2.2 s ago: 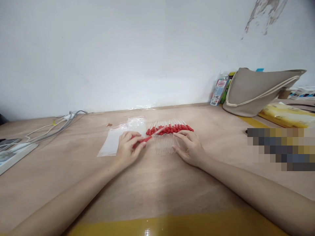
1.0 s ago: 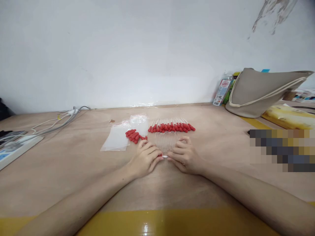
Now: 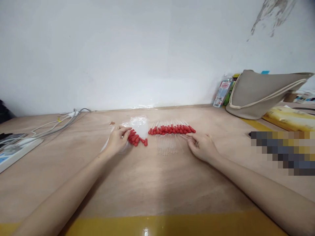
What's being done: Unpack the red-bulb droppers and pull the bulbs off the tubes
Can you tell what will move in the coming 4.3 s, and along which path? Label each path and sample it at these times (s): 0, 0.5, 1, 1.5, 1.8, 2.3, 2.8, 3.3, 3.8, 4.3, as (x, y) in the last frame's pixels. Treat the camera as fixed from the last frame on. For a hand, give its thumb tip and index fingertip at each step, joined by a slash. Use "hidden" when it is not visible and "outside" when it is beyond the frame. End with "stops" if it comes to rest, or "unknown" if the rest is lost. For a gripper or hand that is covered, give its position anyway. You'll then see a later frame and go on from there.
clear dropper tube: (183, 136) (179, 142) hidden hidden hidden hidden hidden hidden hidden hidden
red rubber bulb: (150, 132) (150, 132) (150, 132) (150, 136) (150, 139) (153, 147) (154, 148) (161, 157) (147, 153) (145, 140)
clear dropper tube: hidden (154, 125) (154, 125) (149, 124) (163, 134) (167, 147) (169, 148) (166, 157) (181, 147) (184, 137)
left hand: (130, 130)/(133, 129) (134, 132)/(135, 132) (150, 128)/(146, 129) (148, 125)/(144, 127) (149, 139)/(148, 140) (153, 148)/(155, 146) (155, 150)/(156, 148) (162, 160)/(162, 159) (149, 153)/(149, 157) (144, 143)/(149, 138)
right hand: (191, 139)/(186, 137) (184, 141)/(181, 141) (178, 145)/(179, 143) (179, 145)/(179, 140) (182, 139)/(181, 134) (186, 135)/(182, 134) (184, 139)/(180, 136) (170, 159)/(171, 162) (187, 148)/(183, 147) (188, 141)/(184, 138)

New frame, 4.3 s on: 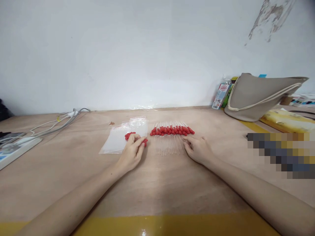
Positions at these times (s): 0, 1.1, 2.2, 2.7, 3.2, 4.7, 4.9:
red rubber bulb: (145, 140) (195, 137) hidden hidden (191, 139) stops
red rubber bulb: (152, 133) (152, 133) (158, 122) (156, 152) (160, 158) (137, 137) (138, 138)
clear dropper tube: hidden (156, 125) (162, 116) (167, 152) (164, 158) (179, 144) hidden
left hand: (144, 143)/(149, 138) (166, 153)/(168, 147) (156, 124)/(155, 128) (152, 153)/(152, 151) (160, 159)/(160, 157) (140, 137)/(138, 137) (145, 139)/(140, 138)
right hand: (187, 142)/(183, 139) (194, 139)/(193, 138) (191, 138)/(189, 137) (170, 154)/(168, 151) (168, 159)/(167, 160) (180, 145)/(180, 140) (180, 146)/(180, 141)

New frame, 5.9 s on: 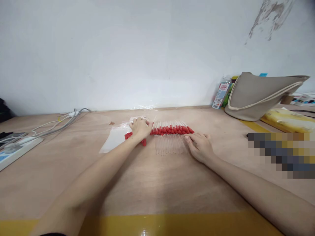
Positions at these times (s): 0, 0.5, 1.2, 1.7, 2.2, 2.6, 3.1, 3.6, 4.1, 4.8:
red rubber bulb: (151, 132) (156, 154) (159, 157) (157, 162) (131, 128) (126, 127) (127, 132) stops
clear dropper tube: (154, 124) (166, 153) (164, 157) (164, 162) (182, 137) (180, 143) hidden hidden hidden hidden
red rubber bulb: hidden hidden hidden hidden hidden hidden (154, 132) (154, 132) (149, 140) (158, 155)
clear dropper tube: hidden hidden hidden hidden hidden hidden hidden hidden (163, 137) (165, 155)
left hand: (152, 123)/(149, 127) (155, 155)/(152, 155) (162, 158)/(162, 158) (159, 162)/(159, 164) (132, 132)/(135, 129) (128, 128)/(125, 128) (128, 126)/(126, 128) (152, 134)/(150, 134) (145, 142)/(147, 139) (160, 159)/(162, 150)
right hand: (187, 137)/(184, 137) (170, 154)/(169, 148) (167, 158)/(168, 158) (172, 163)/(167, 160) (187, 140)/(183, 138) (182, 142)/(181, 141) (181, 141)/(182, 142) (186, 139)/(186, 142) (179, 146)/(178, 132) (168, 156)/(167, 155)

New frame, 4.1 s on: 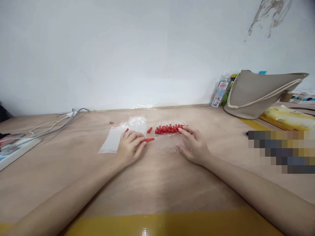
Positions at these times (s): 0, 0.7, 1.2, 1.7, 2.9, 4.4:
red rubber bulb: (149, 140) (158, 154) (158, 161) (144, 141) (128, 130) hidden
clear dropper tube: (163, 136) (165, 154) (165, 161) (171, 149) (180, 142) hidden
red rubber bulb: (149, 130) (149, 130) (149, 130) (149, 130) (149, 130) (158, 151)
clear dropper tube: (155, 124) (155, 124) (155, 124) (155, 124) (155, 124) (167, 151)
left hand: (144, 142)/(147, 139) (160, 158)/(162, 149) (160, 161)/(157, 161) (144, 143)/(143, 147) (131, 124)/(130, 125) (160, 155)/(161, 145)
right hand: (179, 145)/(178, 131) (168, 155)/(167, 154) (171, 161)/(170, 161) (179, 150)/(174, 147) (173, 145)/(175, 139) (170, 152)/(165, 148)

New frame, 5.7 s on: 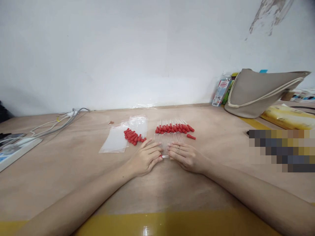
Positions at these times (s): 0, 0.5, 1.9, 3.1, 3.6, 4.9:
red rubber bulb: (160, 157) (149, 152) hidden hidden hidden hidden
clear dropper tube: (166, 157) (177, 146) hidden hidden hidden hidden
red rubber bulb: (157, 130) (157, 130) (157, 130) (159, 150) (162, 153) (133, 131)
clear dropper tube: (158, 123) (158, 123) (159, 123) (168, 150) (165, 153) (180, 133)
left hand: (160, 158)/(162, 159) (150, 152)/(151, 154) (157, 132)/(152, 132) (154, 153)/(158, 147) (162, 155)/(164, 151) (131, 131)/(135, 131)
right hand: (173, 158)/(168, 156) (183, 148)/(177, 145) (185, 140)/(185, 139) (172, 153)/(166, 148) (170, 155)/(163, 151) (187, 138)/(182, 133)

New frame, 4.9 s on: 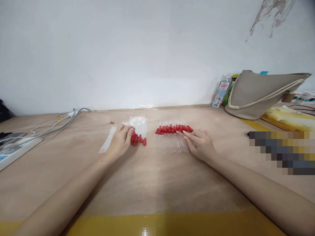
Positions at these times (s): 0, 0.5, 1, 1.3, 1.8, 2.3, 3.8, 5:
red rubber bulb: (133, 132) (127, 131) (126, 132) hidden hidden hidden hidden hidden
clear dropper tube: (181, 134) (182, 140) hidden hidden hidden hidden hidden hidden
red rubber bulb: (157, 132) (157, 132) (157, 132) (157, 132) (160, 131) (155, 122) (161, 156) (136, 131)
clear dropper tube: hidden (160, 124) (160, 124) (160, 124) (161, 124) (157, 115) (166, 157) (185, 133)
left hand: (132, 132)/(135, 131) (132, 129)/(131, 125) (133, 127)/(134, 126) (157, 131)/(153, 130) (160, 126)/(158, 130) (152, 122)/(153, 126) (162, 158)/(161, 157) (135, 133)/(140, 130)
right hand: (187, 139)/(183, 134) (185, 140)/(181, 139) (176, 145)/(178, 141) (182, 138)/(181, 140) (183, 137)/(183, 141) (183, 137)/(182, 139) (169, 157)/(169, 157) (192, 136)/(188, 134)

